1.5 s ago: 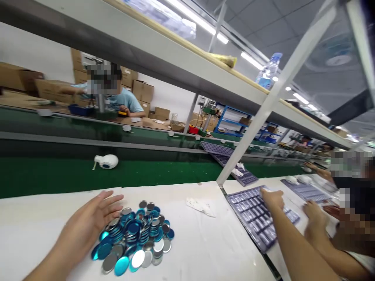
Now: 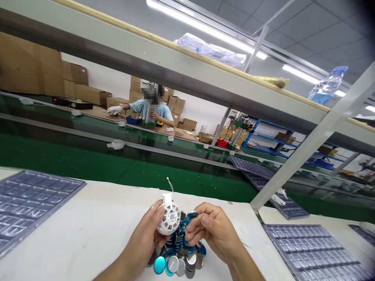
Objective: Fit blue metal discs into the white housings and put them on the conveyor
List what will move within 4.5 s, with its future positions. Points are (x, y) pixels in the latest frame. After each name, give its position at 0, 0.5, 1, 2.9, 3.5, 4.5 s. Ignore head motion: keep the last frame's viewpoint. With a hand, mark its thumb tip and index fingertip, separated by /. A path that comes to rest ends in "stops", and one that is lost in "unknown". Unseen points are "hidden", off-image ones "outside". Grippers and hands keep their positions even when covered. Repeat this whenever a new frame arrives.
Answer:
white round housing: (168, 217) (175, 219) (176, 222) (118, 142) stops
white round housing: hidden hidden hidden (323, 229) (163, 202) (166, 214)
blue metal disc: (192, 217) (184, 229) (181, 230) hidden hidden hidden
left hand: (165, 205)/(171, 202) (174, 214)/(178, 206) (178, 219)/(178, 211) (158, 195)/(154, 210) (156, 199)/(164, 195) (163, 201)/(170, 202)
right hand: (197, 213)/(192, 218) (186, 230)/(183, 227) (183, 228)/(180, 226) (319, 223)/(329, 225) (183, 200)/(178, 197) (189, 214)/(188, 216)

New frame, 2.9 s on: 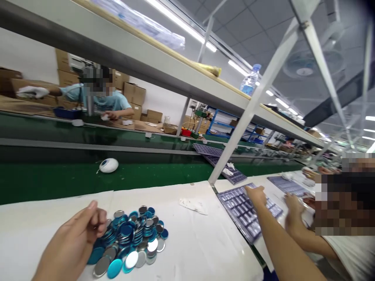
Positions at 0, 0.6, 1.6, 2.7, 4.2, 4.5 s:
white round housing: (251, 187) (99, 210) (100, 223) (104, 226) hidden (94, 200)
white round housing: hidden hidden hidden hidden (253, 186) (235, 191)
blue metal disc: hidden hidden (145, 211) (126, 224) hidden hidden
left hand: (102, 203)/(96, 222) (97, 209)/(111, 201) (104, 209)/(120, 207) (118, 213)/(124, 206) unknown
right hand: (249, 184)/(254, 184) (139, 199)/(133, 198) (140, 212)/(141, 214) (126, 223)/(124, 218) (256, 186)/(261, 187) unknown

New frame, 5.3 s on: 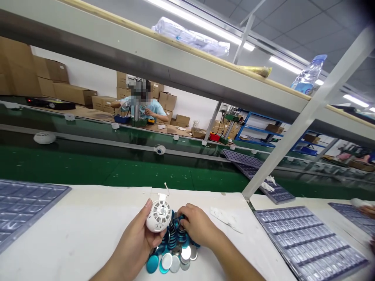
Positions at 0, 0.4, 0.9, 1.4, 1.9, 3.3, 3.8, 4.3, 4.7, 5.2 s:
white round housing: (159, 215) (164, 217) (166, 222) (167, 222) (170, 225) (153, 208) (153, 176) stops
white round housing: hidden hidden hidden hidden hidden (313, 214) (320, 212) (269, 220) (153, 238) (138, 224)
blue metal disc: hidden (182, 220) (174, 224) (175, 225) (173, 229) (154, 205) hidden hidden hidden hidden
left hand: (154, 200)/(164, 211) (159, 203)/(167, 199) (165, 209)/(167, 202) (168, 215)/(166, 202) (176, 229)/(170, 207) (152, 200)/(160, 200) unknown
right hand: (185, 221)/(179, 220) (183, 217)/(182, 217) (176, 223)/(175, 225) (177, 224)/(177, 223) (175, 226)/(174, 210) (193, 205)/(188, 199) (319, 211)/(327, 213) unknown

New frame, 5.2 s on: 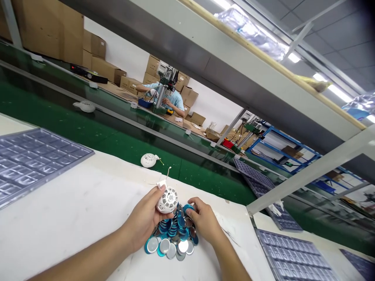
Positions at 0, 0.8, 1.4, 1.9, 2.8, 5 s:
white round housing: (167, 200) (187, 205) (183, 208) (186, 213) (200, 220) (166, 128)
blue metal disc: (189, 209) (181, 222) (182, 221) (183, 222) (177, 235) (179, 137)
left hand: (168, 187)/(171, 191) (182, 201)/(183, 204) (183, 202)/(181, 211) (188, 224)/(183, 214) (184, 227)/(186, 212) (167, 186)/(167, 184)
right hand: (189, 210)/(187, 206) (186, 222)/(181, 218) (187, 221)/(181, 219) (187, 219)/(188, 217) (176, 250)/(178, 205) (302, 228)/(317, 235)

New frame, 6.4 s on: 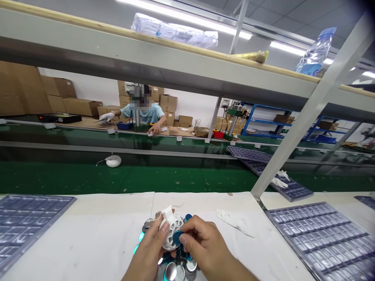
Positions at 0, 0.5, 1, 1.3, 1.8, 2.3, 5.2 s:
white round housing: (172, 231) (172, 232) (174, 244) (175, 245) (176, 239) (174, 227) (143, 162)
blue metal disc: (178, 237) (176, 237) (176, 254) (177, 254) (179, 246) (172, 223) hidden
left hand: (170, 220)/(170, 212) (176, 230)/(171, 211) unknown
right hand: (182, 237)/(180, 239) (179, 236)/(183, 223) (171, 264)/(174, 220) (167, 269)/(178, 221) (180, 247)/(175, 219) (181, 228)/(174, 219) outside/(213, 219)

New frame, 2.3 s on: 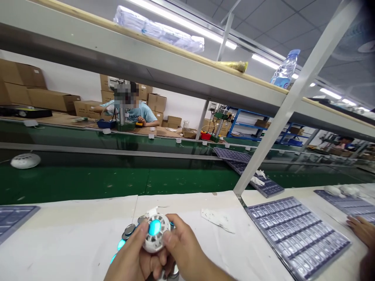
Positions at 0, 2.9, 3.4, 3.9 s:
white round housing: (156, 232) (124, 165) stops
white round housing: hidden (192, 273) (132, 229) (139, 237)
blue metal disc: hidden hidden (176, 216) (172, 225)
right hand: (163, 233)/(157, 224) outside/(196, 221) (177, 216)/(171, 215) (174, 225)/(174, 227)

